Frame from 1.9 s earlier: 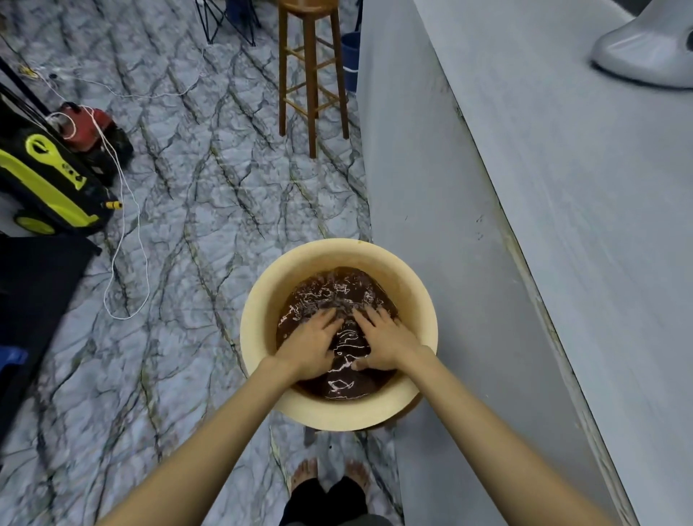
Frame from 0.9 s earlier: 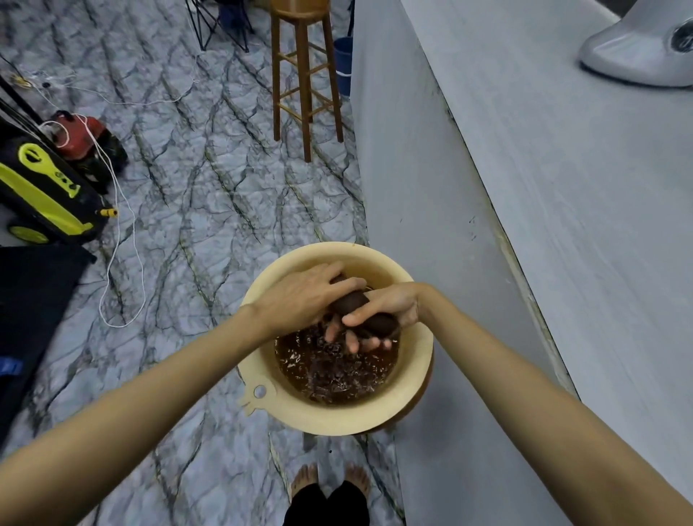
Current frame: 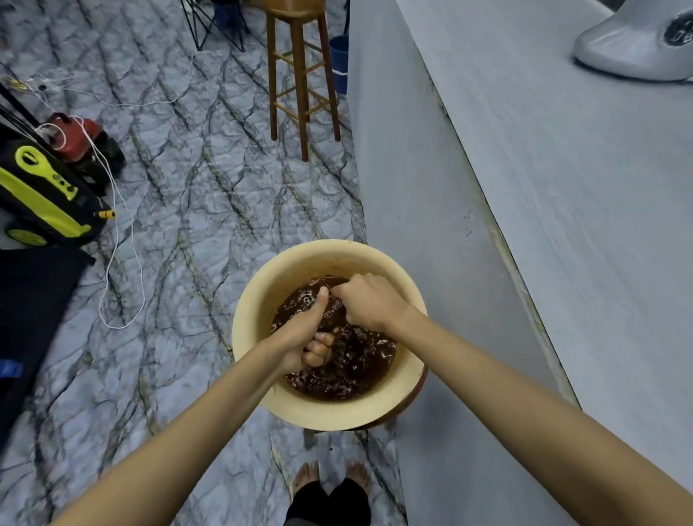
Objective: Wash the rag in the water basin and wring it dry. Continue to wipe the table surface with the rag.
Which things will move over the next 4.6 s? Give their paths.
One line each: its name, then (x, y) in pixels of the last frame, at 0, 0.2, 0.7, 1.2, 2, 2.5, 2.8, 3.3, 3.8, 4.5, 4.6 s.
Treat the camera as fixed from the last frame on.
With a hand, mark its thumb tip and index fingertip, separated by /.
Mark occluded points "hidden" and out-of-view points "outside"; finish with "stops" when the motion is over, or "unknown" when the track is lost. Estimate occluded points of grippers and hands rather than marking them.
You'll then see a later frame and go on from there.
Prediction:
dark brown rag: (334, 312) (334, 311) (338, 309) (347, 298) (415, 376) hidden hidden outside outside outside hidden
left hand: (330, 287)/(334, 326) (328, 290)/(333, 329) (333, 284)/(346, 322) (327, 291)/(341, 301) (409, 368)/(417, 354) unknown
right hand: (352, 297)/(348, 300) (346, 295)/(345, 298) (353, 286)/(354, 293) (343, 289)/(337, 273) (431, 355)/(446, 337) unknown

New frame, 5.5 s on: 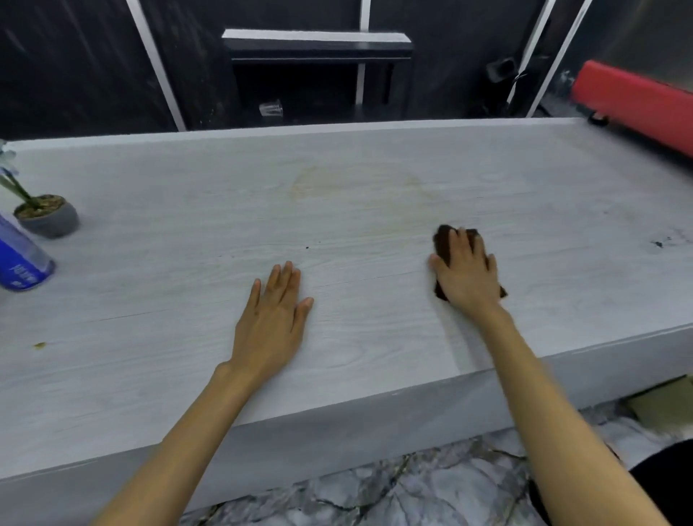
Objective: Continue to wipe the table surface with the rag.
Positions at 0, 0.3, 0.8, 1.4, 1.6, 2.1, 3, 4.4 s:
dark brown rag: (463, 262) (393, 314) (393, 243) (419, 206) (392, 240) (373, 195) (443, 205) (342, 166)
left hand: (306, 296)/(292, 261) (322, 282)/(306, 250) (327, 265)/(311, 236) (319, 243)/(298, 218) (317, 241)/(294, 217) (309, 238)/(279, 222) (309, 240)/(281, 224) (245, 260)/(217, 241)
right hand: (435, 254)/(455, 229) (367, 320)/(366, 274) (368, 239)/(378, 209) (395, 199)/(407, 178) (373, 244)/(366, 213) (355, 195)/(351, 172) (429, 210)/(416, 182) (327, 169)/(317, 149)

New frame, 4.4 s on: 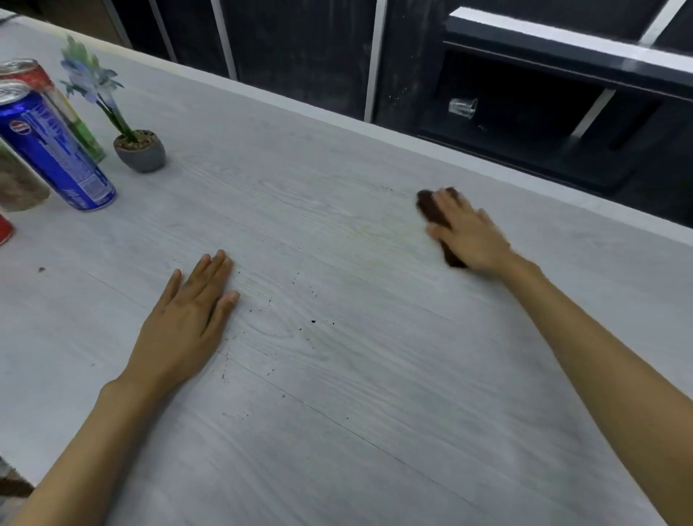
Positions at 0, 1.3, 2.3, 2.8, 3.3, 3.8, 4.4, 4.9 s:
dark brown rag: (453, 227) (415, 221) (330, 304) (413, 405) (272, 369) (152, 300) (141, 286) (331, 320)
left hand: (232, 295)/(229, 254) (228, 295)/(226, 253) (164, 301)/(184, 256) (102, 308)/(134, 259) (99, 302)/(128, 259) (50, 299)/(74, 254) (43, 297)/(71, 253) (47, 300)/(74, 258)
right hand: (429, 221)/(435, 190) (395, 221)/(390, 186) (298, 295)/(316, 251) (385, 377)/(424, 342) (250, 349)/(281, 303) (120, 299)/(128, 251) (114, 291)/(108, 244) (308, 312)/(315, 266)

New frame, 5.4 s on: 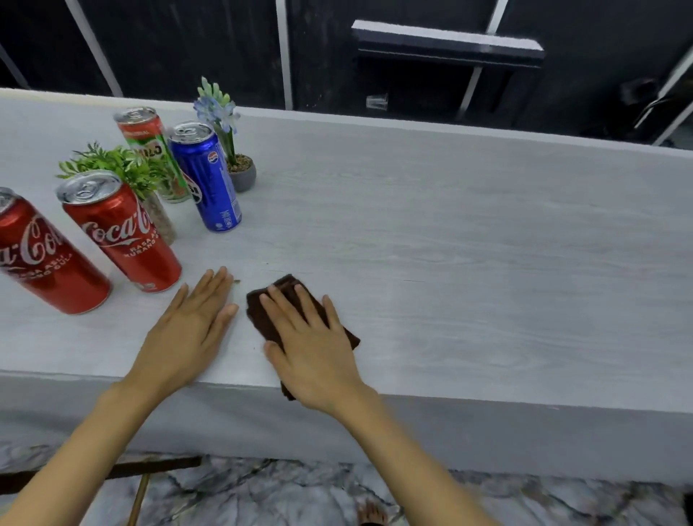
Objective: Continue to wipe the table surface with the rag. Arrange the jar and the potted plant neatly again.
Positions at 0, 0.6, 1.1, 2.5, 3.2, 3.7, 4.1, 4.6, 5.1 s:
dark brown rag: (297, 334) (273, 328) (291, 262) (161, 336) (151, 331) stops
red Coca-Cola can: (43, 256) (43, 256) (43, 256) (50, 252) (63, 244) (170, 204) (403, 194) (491, 157) (482, 112)
red Coca-Cola can: (121, 233) (121, 233) (121, 233) (121, 233) (148, 212) (264, 195) (501, 203) (571, 163) (542, 121)
left hand: (232, 306)/(230, 269) (198, 317)/(203, 280) (170, 336)/(172, 292) (86, 288)/(53, 251) (99, 281)/(65, 235) (207, 256)/(166, 188) (432, 236)/(389, 181) (511, 188)/(476, 152) (495, 133)/(465, 110)
right hand: (270, 336)/(267, 289) (242, 326)/(249, 278) (262, 258)/(274, 224) (119, 324)/(149, 277) (112, 241)/(173, 211) (221, 218)/(277, 193) (455, 225)/(500, 199) (535, 178)/(570, 162) (517, 131)/(544, 121)

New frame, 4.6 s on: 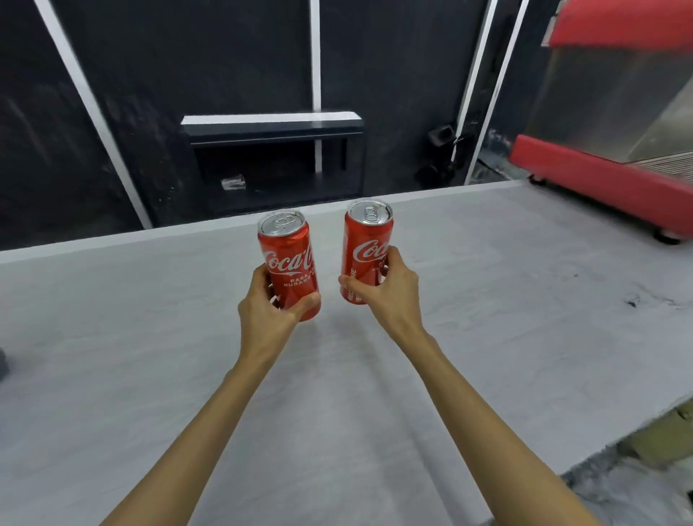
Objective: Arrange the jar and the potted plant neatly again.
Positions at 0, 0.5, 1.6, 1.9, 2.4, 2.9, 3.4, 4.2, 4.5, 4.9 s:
red Coca-Cola can: (289, 266) (290, 206) (275, 197) stops
red Coca-Cola can: (366, 252) (349, 200) (324, 194) (325, 200) stops
blue Pepsi can: outside outside outside outside outside outside outside (157, 214) stops
blue flower in small grey pot: outside outside outside outside outside outside (87, 261) (224, 220) stops
left hand: (319, 292)/(278, 260) (309, 222)/(276, 205) (290, 218)/(253, 204) (256, 245)/(235, 232) outside outside (53, 320)/outside (181, 220)/(149, 211) (179, 223)/(147, 213) (172, 230)/(132, 219)
right hand: (338, 275)/(368, 247) (329, 214)/(352, 199) (311, 213)/(334, 192) (320, 230)/(325, 216) (89, 351)/(98, 321) outside (63, 287)/(94, 251) (209, 230)/(231, 207) (210, 232)/(235, 209) (210, 233)/(241, 207)

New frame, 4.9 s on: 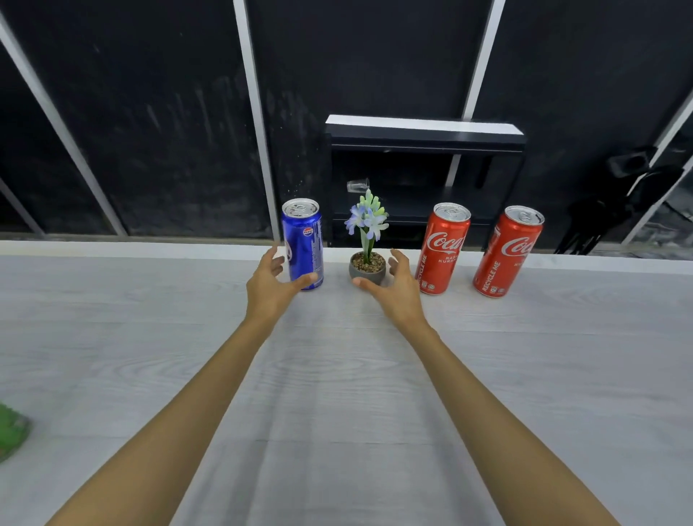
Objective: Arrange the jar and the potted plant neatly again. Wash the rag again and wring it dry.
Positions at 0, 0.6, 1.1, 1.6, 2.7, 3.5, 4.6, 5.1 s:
leafy green plant in jar: outside outside outside outside (155, 249) (29, 327) hidden hidden
green and orange Milo can: (10, 429) (10, 429) outside (57, 310) (216, 245) (121, 318) hidden hidden
left hand: (314, 269)/(276, 244) outside outside (14, 385)/outside (189, 273)/(146, 258) outside unknown
right hand: (354, 278)/(392, 249) (126, 393)/(162, 356) outside/(0, 363) (54, 337)/(94, 297) (216, 277)/(251, 244) outside unknown

